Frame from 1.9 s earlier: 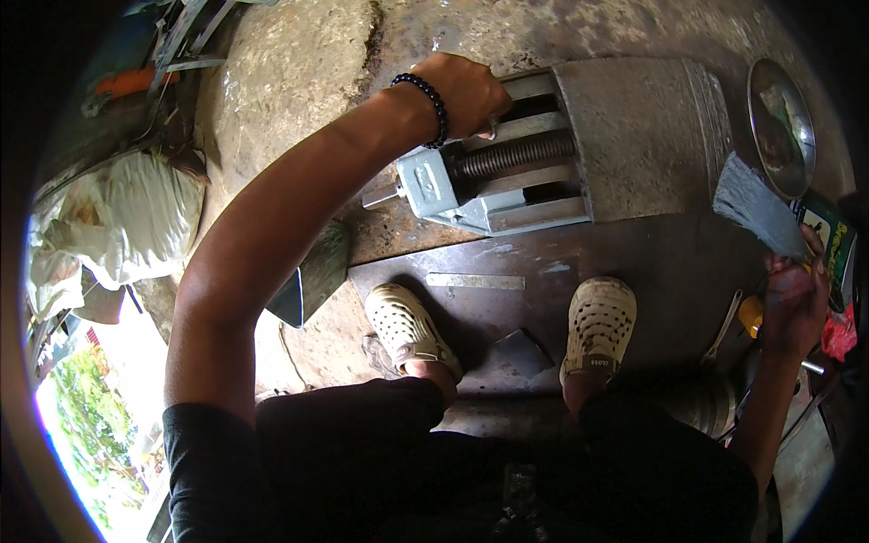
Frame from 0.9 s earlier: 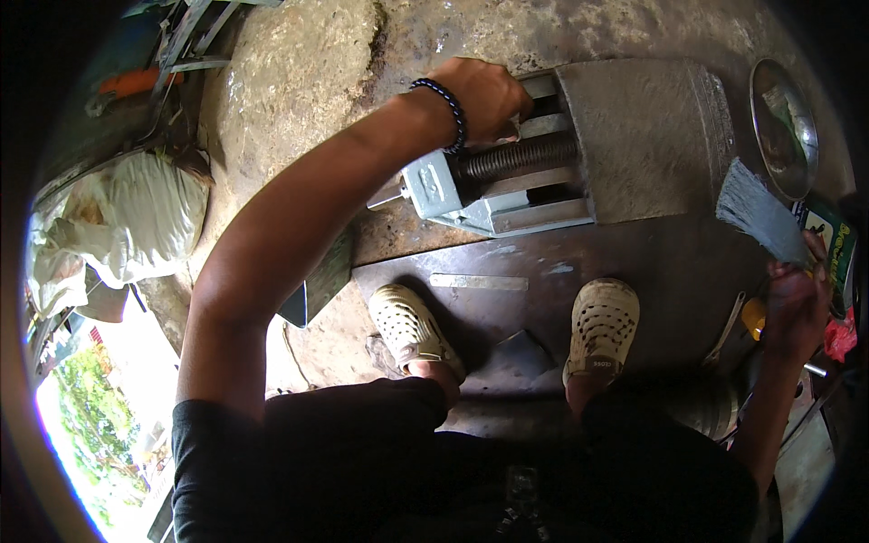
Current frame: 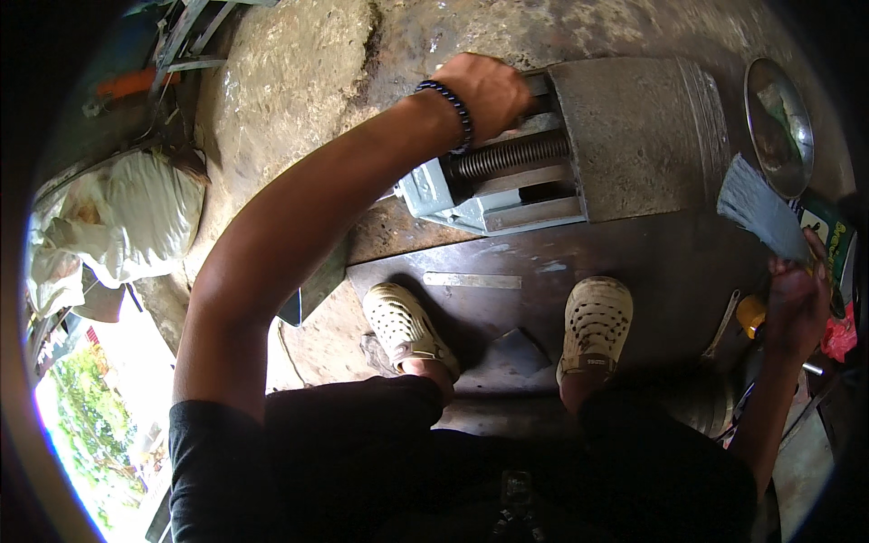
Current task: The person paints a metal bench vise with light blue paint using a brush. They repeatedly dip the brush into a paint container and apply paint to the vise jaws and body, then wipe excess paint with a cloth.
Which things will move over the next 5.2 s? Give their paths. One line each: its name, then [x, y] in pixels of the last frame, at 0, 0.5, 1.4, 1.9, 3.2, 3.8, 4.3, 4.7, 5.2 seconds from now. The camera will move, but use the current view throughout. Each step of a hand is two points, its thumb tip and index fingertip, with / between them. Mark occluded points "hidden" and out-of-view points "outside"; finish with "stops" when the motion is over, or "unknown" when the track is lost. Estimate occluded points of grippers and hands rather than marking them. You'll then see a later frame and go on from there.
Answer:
paintbrush with yellow and black handle: [783, 233] [782, 240] [822, 234] hidden [476, 64] [638, 22] [565, 31] [589, 36] [595, 38]
crumpled white cloth: [496, 130] [491, 132] [662, 109] [645, 117] stops
left hand: [510, 117]/[508, 102] [494, 128]/[489, 110] [688, 188]/[706, 138] [256, 323]/[290, 300] [377, 310]/[390, 293] [373, 301]/[385, 285] stops
right hand: [822, 267]/[801, 223] [821, 274]/[802, 230] [850, 305]/[841, 243] unknown

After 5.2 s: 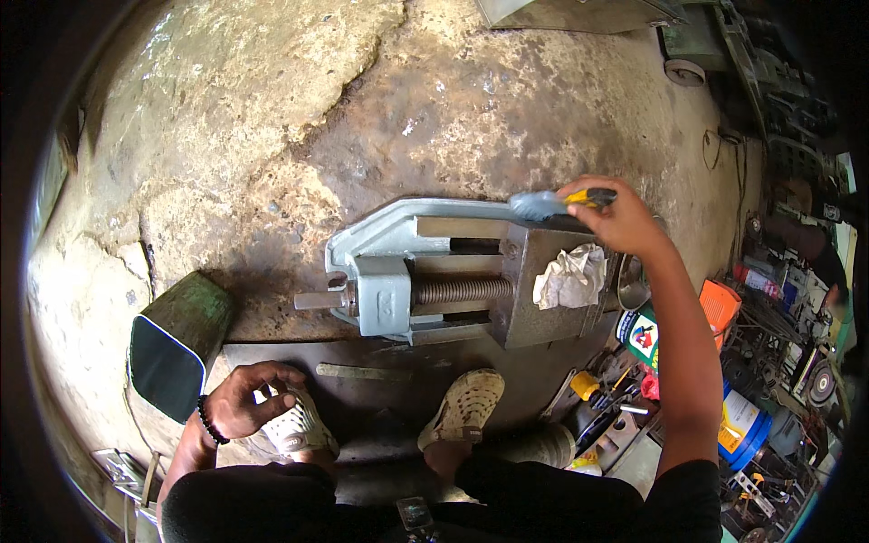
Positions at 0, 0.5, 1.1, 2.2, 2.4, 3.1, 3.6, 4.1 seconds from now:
paintbrush with yellow and black handle: [562, 202] [557, 197] [600, 198] [587, 204] [607, 221] [579, 172] [565, 182] [558, 176]
left hand: [295, 404]/[301, 382] [298, 399]/[304, 378] [307, 411]/[312, 390] stops
right hand: [576, 209]/[566, 198] [566, 206]/[557, 196] [611, 210]/[604, 197] [595, 219]/[586, 204] [619, 233]/[610, 220] [579, 176]/[584, 171] [562, 185]/[584, 187] [552, 180]/[574, 183]

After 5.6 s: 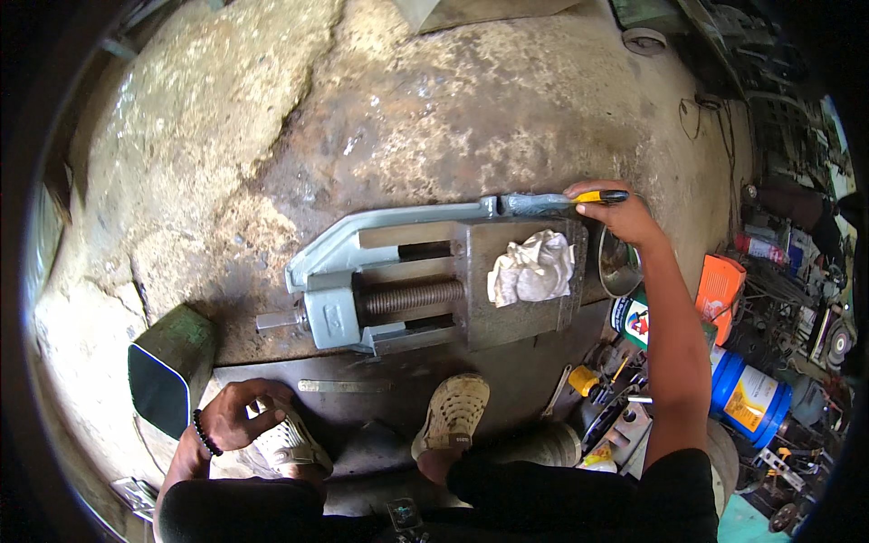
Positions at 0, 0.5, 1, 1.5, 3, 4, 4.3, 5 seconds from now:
paintbrush with yellow and black handle: [566, 201] [580, 207] [601, 231] [604, 259] [595, 242] [597, 258] [644, 291] [713, 324]
left hand: [280, 417]/[285, 399] [153, 493]/[139, 440] [304, 476]/[279, 441] [322, 445]/[322, 409] [398, 400]/[405, 362] [359, 509]/[356, 483] [292, 530]/[286, 508] outside
right hand: [583, 212]/[574, 197] [587, 216]/[580, 203] [598, 238]/[597, 228] [600, 260]/[601, 254] [596, 241]/[592, 236] [602, 261]/[594, 250] [645, 289]/[644, 284] [733, 345]/[723, 336]

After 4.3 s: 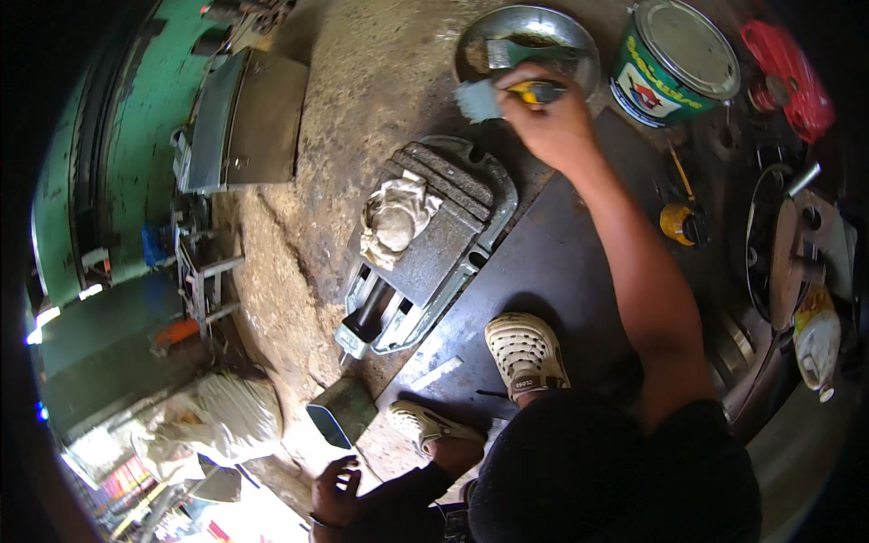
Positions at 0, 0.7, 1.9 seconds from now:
paintbrush with yellow and black handle: [508, 95] [430, 52] [305, 433]
left hand: [359, 472]/[356, 457] outside/[352, 527] outside
right hand: [497, 96]/[499, 91] outside/[434, 32] [303, 434]/[304, 430]

